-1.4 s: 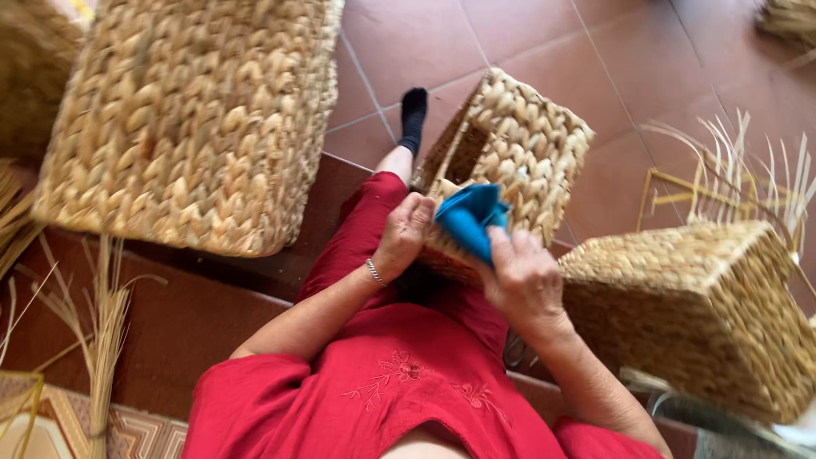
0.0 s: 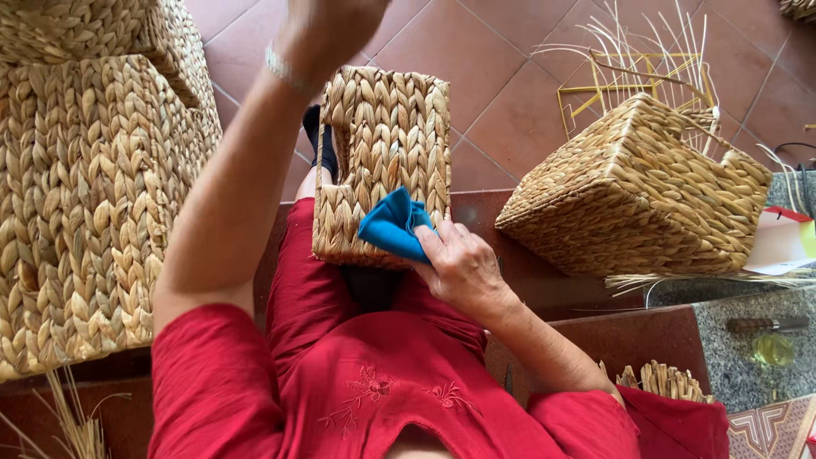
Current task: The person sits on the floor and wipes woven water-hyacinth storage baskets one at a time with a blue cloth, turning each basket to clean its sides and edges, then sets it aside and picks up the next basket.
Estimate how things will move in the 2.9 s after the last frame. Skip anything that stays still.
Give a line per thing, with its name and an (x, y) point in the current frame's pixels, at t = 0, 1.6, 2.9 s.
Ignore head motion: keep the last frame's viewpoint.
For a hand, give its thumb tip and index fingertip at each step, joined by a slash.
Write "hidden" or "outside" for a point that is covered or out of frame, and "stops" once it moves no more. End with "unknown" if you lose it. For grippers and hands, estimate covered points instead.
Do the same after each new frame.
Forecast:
blue cloth: (396, 226) (336, 177) (415, 117)
left hand: (378, 4)/(361, 11) (299, 177)/(333, 178) (390, 32)/outside
right hand: (413, 261)/(418, 229) (362, 203)/(366, 179) (415, 144)/(433, 124)

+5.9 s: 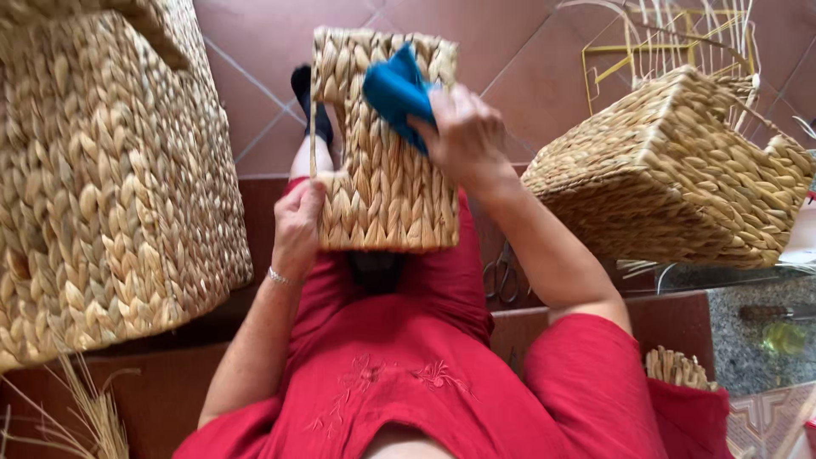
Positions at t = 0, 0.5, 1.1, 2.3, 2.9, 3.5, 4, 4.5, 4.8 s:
small woven basket with cut-out handles: (385, 147) (385, 135) (391, 133) (383, 130) (408, 161) (399, 210) (399, 207) (396, 147) (395, 130)
blue cloth: (399, 93) (392, 157) (416, 56) (439, 93) (389, 252) (419, 143) (400, 142) (399, 123) (382, 217)
left hand: (318, 183)/(339, 184) (312, 169)/(335, 175) (335, 147)/(352, 154) (331, 173)/(344, 176) (340, 221)/(350, 235) (336, 229)/(343, 244) (344, 234)/(348, 248) (344, 206)/(347, 216) (345, 204)/(348, 214)
right hand: (414, 118)/(436, 95) (405, 191)/(423, 172) (423, 75)/(446, 55) (442, 92)/(447, 90) (419, 257)/(414, 243) (405, 172)/(414, 138) (407, 144)/(417, 132) (399, 150)/(407, 121) (402, 226)/(395, 200)

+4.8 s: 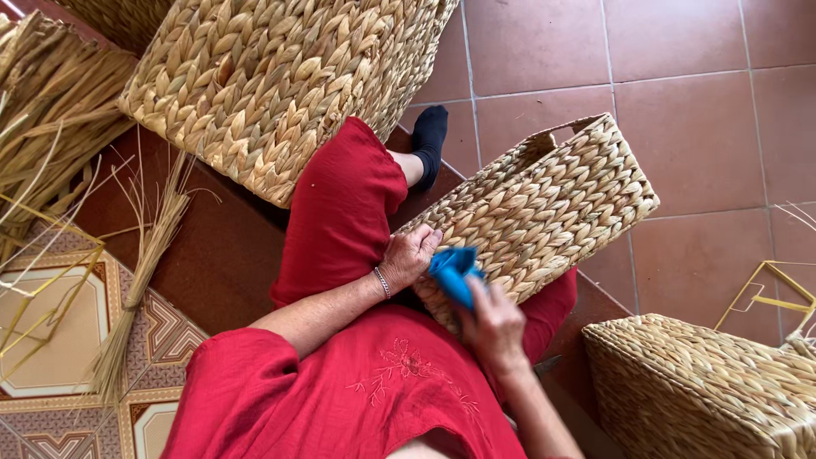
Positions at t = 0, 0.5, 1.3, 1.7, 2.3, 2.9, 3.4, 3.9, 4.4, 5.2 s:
small woven basket with cut-out handles: (529, 214) (514, 228) (522, 225) (516, 224) (503, 242) (508, 229) (492, 246) (500, 242) (491, 246) (504, 241)
blue cloth: (455, 272) (655, 166) (572, 202) (589, 198) (537, 235) (405, 283) (607, 215) (433, 292) (555, 213) (597, 199)
left hand: (437, 233)/(431, 240) (443, 238)/(434, 239) (444, 230)/(435, 238) (437, 228)/(432, 235) (410, 247)/(410, 245) (385, 235)/(393, 241) (399, 250)/(399, 252) (396, 248)/(399, 250) (399, 246)/(400, 247) (420, 241)/(418, 238)
right hand: (464, 292)/(478, 269) (630, 171)/(666, 173) (556, 219)/(590, 207) (567, 210)/(599, 206) (524, 257)/(554, 245) (404, 307)/(423, 288) (573, 224)/(598, 226) (434, 318)/(454, 297) (530, 236)/(556, 234) (572, 209)/(601, 209)

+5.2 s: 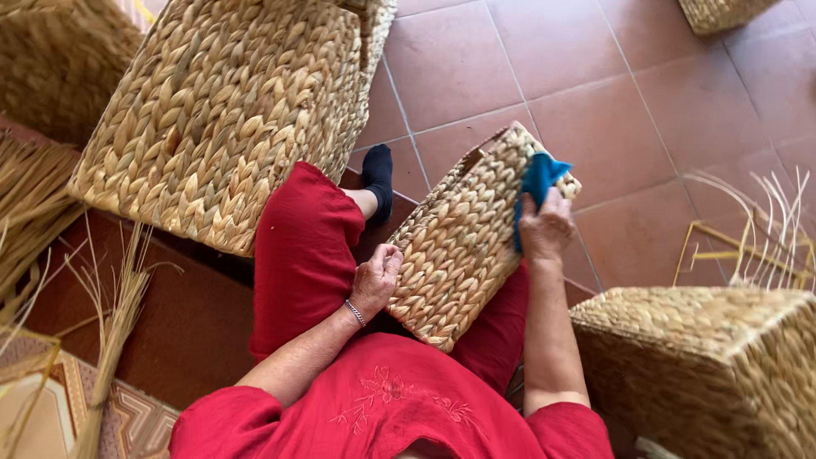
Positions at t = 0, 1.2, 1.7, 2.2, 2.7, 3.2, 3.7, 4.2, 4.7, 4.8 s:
small woven basket with cut-out handles: (472, 236) (413, 232) (415, 229) (417, 225) (438, 240) (467, 252) (480, 224) (465, 239) (480, 217) (482, 228)
blue cloth: (539, 182) (520, 204) (522, 197) (510, 207) (420, 310) (506, 207) (408, 292) (552, 164) (414, 301) (436, 280)
left hand: (397, 254)/(395, 253) (352, 256)/(348, 252) unknown
right hand: (522, 196)/(545, 191) (502, 226)/(533, 220) (503, 218)/(537, 209) (489, 230)/(518, 222) (413, 340)/(433, 319) (499, 226)/(521, 213) (418, 310)/(427, 293) (537, 168)/(563, 167) (424, 329)/(428, 301) (448, 303)/(449, 278)

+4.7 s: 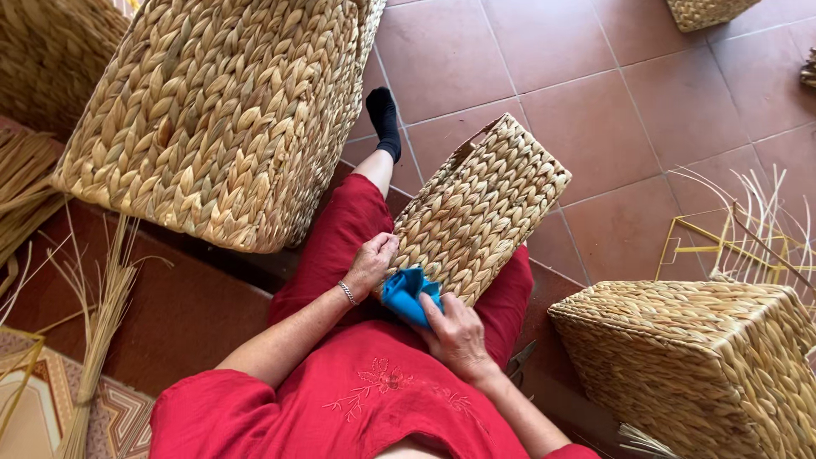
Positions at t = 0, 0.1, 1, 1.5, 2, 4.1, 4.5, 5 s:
small woven basket with cut-out handles: (474, 210) (477, 221) (474, 208) (469, 212) (467, 210) (486, 238) (506, 234) (475, 244)
blue cloth: (409, 295) (432, 274) (417, 280) (508, 169) (496, 191) (587, 298) (576, 295) (600, 301)
left hand: (397, 237)/(401, 242) (398, 238)/(401, 243) (394, 229)/(397, 241) (401, 229)/(401, 237) (397, 225)/(399, 228) (466, 164)/(472, 163) (423, 259)/(442, 243) (410, 255)/(433, 257)
right hand: (420, 324)/(424, 295) (443, 296)/(445, 272) (424, 298)/(435, 272) (500, 182)/(523, 164) (481, 209)/(503, 199) (589, 306)/(584, 293) (574, 295)/(568, 283) (566, 322)/(588, 303)

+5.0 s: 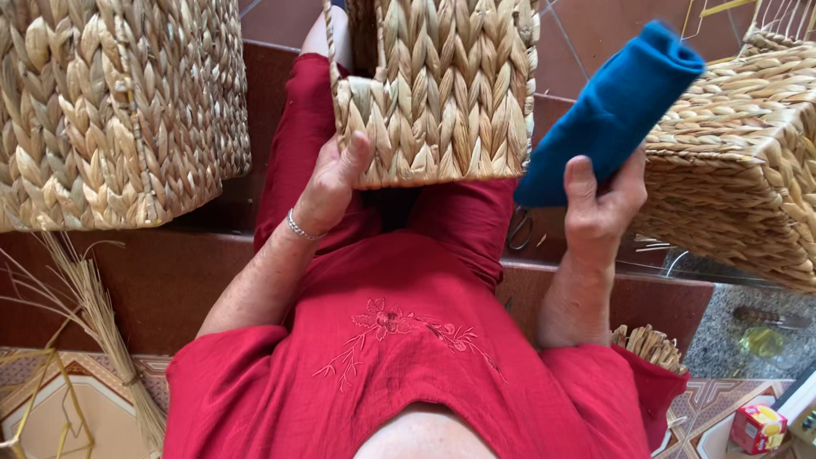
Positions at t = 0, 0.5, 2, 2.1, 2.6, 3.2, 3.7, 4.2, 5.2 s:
small woven basket with cut-out handles: (436, 89) (436, 66) outside outside outside outside outside outside outside
blue cloth: (609, 115) outside outside outside outside (405, 59) outside outside outside
left hand: (356, 136)/(391, 124) (371, 124)/(399, 135) (367, 31)/(390, 36) (366, 32)/(389, 30) (375, 35)/(396, 29) (348, 23)/(404, 30) (362, 31)/(392, 33) (371, 32)/(397, 33) (376, 36)/(398, 25)
right hand: (569, 156)/(594, 122) outside outside (441, 24)/outside outside (434, 97)/(427, 56) outside outside outside

